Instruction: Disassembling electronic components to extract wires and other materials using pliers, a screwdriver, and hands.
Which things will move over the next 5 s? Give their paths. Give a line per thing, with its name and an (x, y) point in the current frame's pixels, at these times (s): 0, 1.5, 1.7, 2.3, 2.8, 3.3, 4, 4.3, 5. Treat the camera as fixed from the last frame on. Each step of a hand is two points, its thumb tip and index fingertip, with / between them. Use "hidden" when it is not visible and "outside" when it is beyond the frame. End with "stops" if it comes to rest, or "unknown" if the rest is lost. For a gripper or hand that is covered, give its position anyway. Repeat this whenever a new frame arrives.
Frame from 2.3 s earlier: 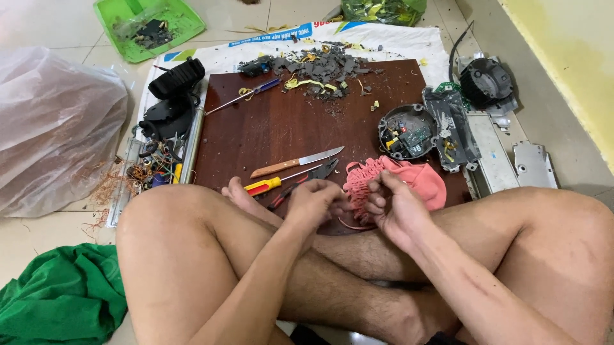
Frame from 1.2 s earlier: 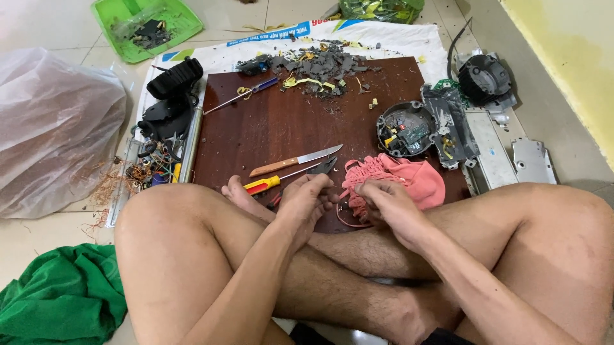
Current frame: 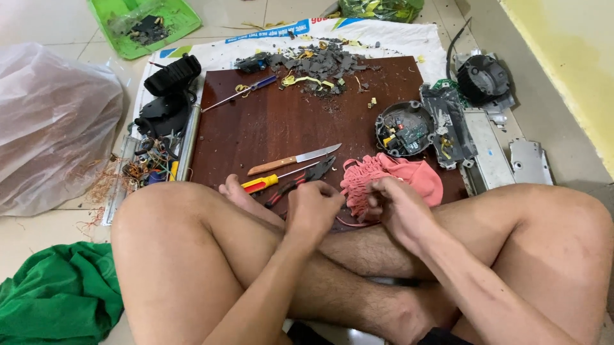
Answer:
small wire-wound ring core: (342, 195) (348, 199) (343, 190) (339, 195) (331, 188) (344, 195) (349, 199) (345, 198) (343, 197)
left hand: (335, 200)/(339, 199) (352, 200)/(347, 193) (336, 185)/(333, 180) (338, 194)/(334, 192) (330, 186)/(333, 184) (344, 194)/(345, 191) (351, 199)/(348, 199) (339, 195)/(333, 191) (338, 193)/(338, 188)
right hand: (374, 179)/(381, 188) (364, 172)/(366, 191) (353, 190)/(356, 208) (355, 194)/(366, 211) (359, 195)/(361, 209) (347, 201)/(343, 190) (356, 196)/(356, 206) (358, 196)/(355, 207) (365, 189)/(363, 200)

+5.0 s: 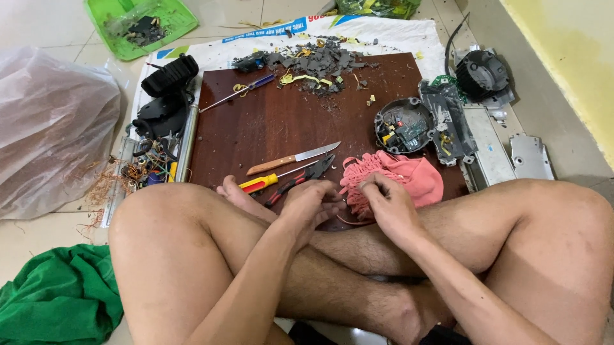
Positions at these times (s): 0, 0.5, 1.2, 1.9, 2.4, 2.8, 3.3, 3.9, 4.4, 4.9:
pink cloth: (397, 178) (397, 178) (397, 178) (397, 178) (397, 178) (397, 178) (397, 178) (397, 178) (397, 178) (372, 191)
small wire-wound ring core: (341, 196) hidden hidden hidden hidden hidden hidden (395, 163) (360, 186) (338, 187)
left hand: (335, 192)/(336, 187) (323, 180)/(324, 174) (329, 184)/(327, 177) (266, 125)/(259, 128) (360, 197)/(359, 173) (355, 195)/(351, 172) (220, 139)/(223, 138) (323, 189)/(322, 187) (363, 197)/(358, 178) (336, 190)/(342, 183)
right hand: (362, 188)/(360, 198) (398, 163)/(404, 173) (414, 157)/(418, 177) (388, 165)/(382, 171) (365, 174)/(352, 168) (363, 169)/(342, 158) (404, 169)/(396, 165) (400, 165)/(402, 159) (359, 187)/(356, 182) (361, 194)/(358, 174)

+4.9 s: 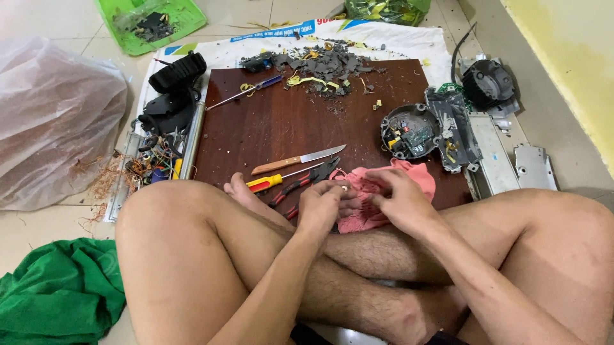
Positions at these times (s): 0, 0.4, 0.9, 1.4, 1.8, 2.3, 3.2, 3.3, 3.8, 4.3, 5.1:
red and black pliers: (305, 183) (305, 183) (305, 183) (305, 183) (305, 183) (305, 183) (312, 178) (320, 181) (347, 184) stops
pink cloth: (383, 194) (420, 188) (436, 183) stops
small wire-wound ring core: (344, 188) (339, 185) (352, 189) (359, 194) (358, 197) (360, 194) (374, 175) (373, 175) (384, 171) (385, 172) (380, 179)
left hand: (343, 191)/(348, 184) (339, 188)/(342, 181) (350, 194)/(354, 187) (356, 196)/(357, 196) (355, 197)/(354, 196) (353, 190)/(355, 187) (305, 195)/(289, 177) (298, 187)/(291, 184) (326, 205)/(331, 179) (322, 201)/(327, 183) (324, 194)/(338, 162)
right hand: (367, 196)/(365, 176) (415, 189)/(418, 190) (371, 191)/(363, 198) (373, 195)/(366, 198) (366, 204)/(363, 206) (366, 202)/(364, 202) (377, 175)/(374, 177) (374, 176)/(371, 175) (381, 178)/(380, 175) (384, 177)/(377, 177) (379, 180)/(381, 182)

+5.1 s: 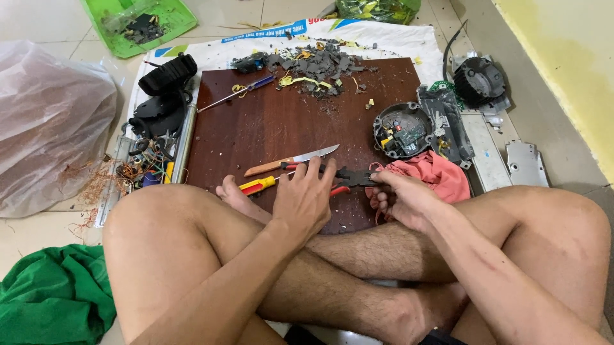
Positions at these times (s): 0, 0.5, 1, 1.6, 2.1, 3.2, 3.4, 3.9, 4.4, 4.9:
red and black pliers: (336, 179) (337, 178) (349, 173) (345, 172) (337, 189) (304, 188) (304, 188) (304, 188) (304, 188) (310, 187)
small wire-wound ring core: (372, 177) (379, 173) (362, 135) (358, 137) (369, 170) (349, 188) (349, 189) (349, 187) (351, 186) (372, 171)
left hand: (316, 194)/(330, 161) (316, 192)/(323, 173) (353, 197)/(333, 185) (346, 198)/(343, 189) (329, 204)/(325, 193) (345, 194)/(345, 188) (344, 195)/(343, 193) (342, 193)/(338, 192) (343, 192)/(344, 188) (299, 195)/(298, 184)
right hand: (371, 178)/(373, 181) (398, 149)/(379, 178) (343, 230)/(355, 180) (330, 240)/(330, 202) (372, 176)/(369, 173) (352, 189)/(351, 182) (353, 188)/(351, 183) (353, 187)/(352, 182) (355, 186)/(352, 180) (376, 174)/(374, 167)

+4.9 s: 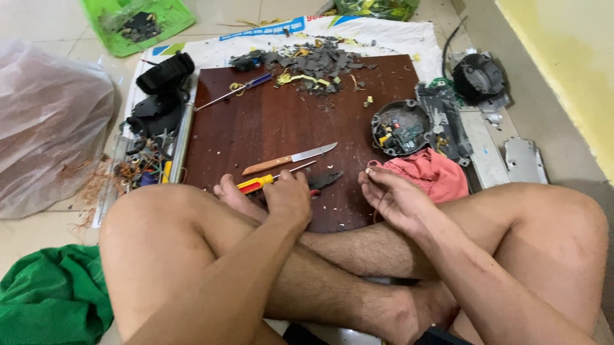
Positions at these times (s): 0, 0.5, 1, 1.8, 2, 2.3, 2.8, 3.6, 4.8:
red and black pliers: (307, 188) (323, 185) (331, 188) (327, 180) stops
small wire-wound ring core: (368, 171) (374, 168) (370, 171) (367, 179) (364, 180) (362, 184) (363, 175) (362, 184) (368, 175)
left hand: (296, 195)/(295, 184) (315, 200)/(314, 183) (319, 204)/(323, 180) (314, 189)/(322, 168) (313, 191)/(319, 166) (314, 187)/(320, 172) (315, 186)/(322, 169) (314, 194)/(326, 174) (325, 196)/(320, 177)
right hand: (372, 174)/(370, 167) (380, 168)/(376, 166) (377, 175)/(375, 172) (372, 178)/(374, 178) (369, 180)/(372, 180) (363, 184)/(372, 173) (364, 176)/(367, 177) (371, 183)/(367, 187) (383, 160)/(372, 170)

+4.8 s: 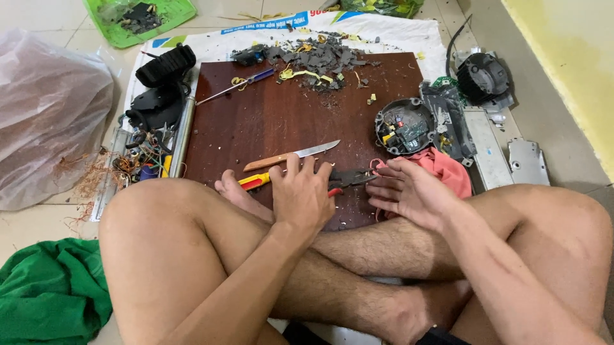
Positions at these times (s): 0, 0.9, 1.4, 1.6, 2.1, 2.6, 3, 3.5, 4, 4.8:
red and black pliers: (332, 181) (330, 190) (299, 201) stops
small wire-wound ring core: (372, 173) (377, 185) (368, 185) (356, 187) (356, 190) (356, 185) (355, 188) (354, 189) (354, 195) (365, 179)
left hand: (327, 194)/(323, 175) (323, 203)/(324, 189) (360, 200)/(352, 185) (353, 200)/(353, 186) (354, 191)/(351, 185) (350, 184)/(352, 183) (349, 185)/(351, 184) (351, 188)/(353, 186) (350, 193)/(352, 191) (336, 190)/(341, 190)
right hand: (388, 159)/(376, 169) (379, 176)/(381, 173) (370, 173)/(373, 174) (357, 185)/(359, 184) (360, 198)/(355, 190) (363, 185)/(360, 183) (361, 193)/(359, 184) (361, 194)/(359, 188) (363, 199)/(359, 195) (370, 181)/(366, 182)

